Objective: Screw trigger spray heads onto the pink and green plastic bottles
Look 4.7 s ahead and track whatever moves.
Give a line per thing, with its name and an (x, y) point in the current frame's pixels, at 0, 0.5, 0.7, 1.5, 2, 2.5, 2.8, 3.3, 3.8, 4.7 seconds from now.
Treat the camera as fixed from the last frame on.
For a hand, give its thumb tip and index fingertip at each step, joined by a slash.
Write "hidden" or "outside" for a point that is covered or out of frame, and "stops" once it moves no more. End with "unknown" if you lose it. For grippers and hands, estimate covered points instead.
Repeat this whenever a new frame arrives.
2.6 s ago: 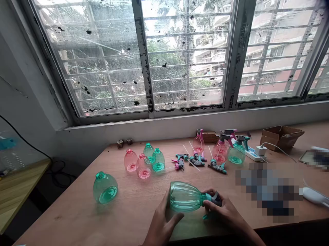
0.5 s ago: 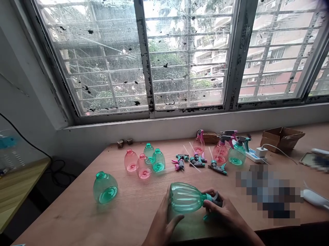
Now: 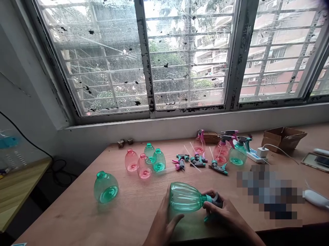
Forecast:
left hand: (181, 213)/(171, 186) (182, 215)/(172, 186) (181, 212)/(172, 186) (181, 212)/(176, 190) (182, 213)/(176, 193) (179, 209)/(174, 188) stops

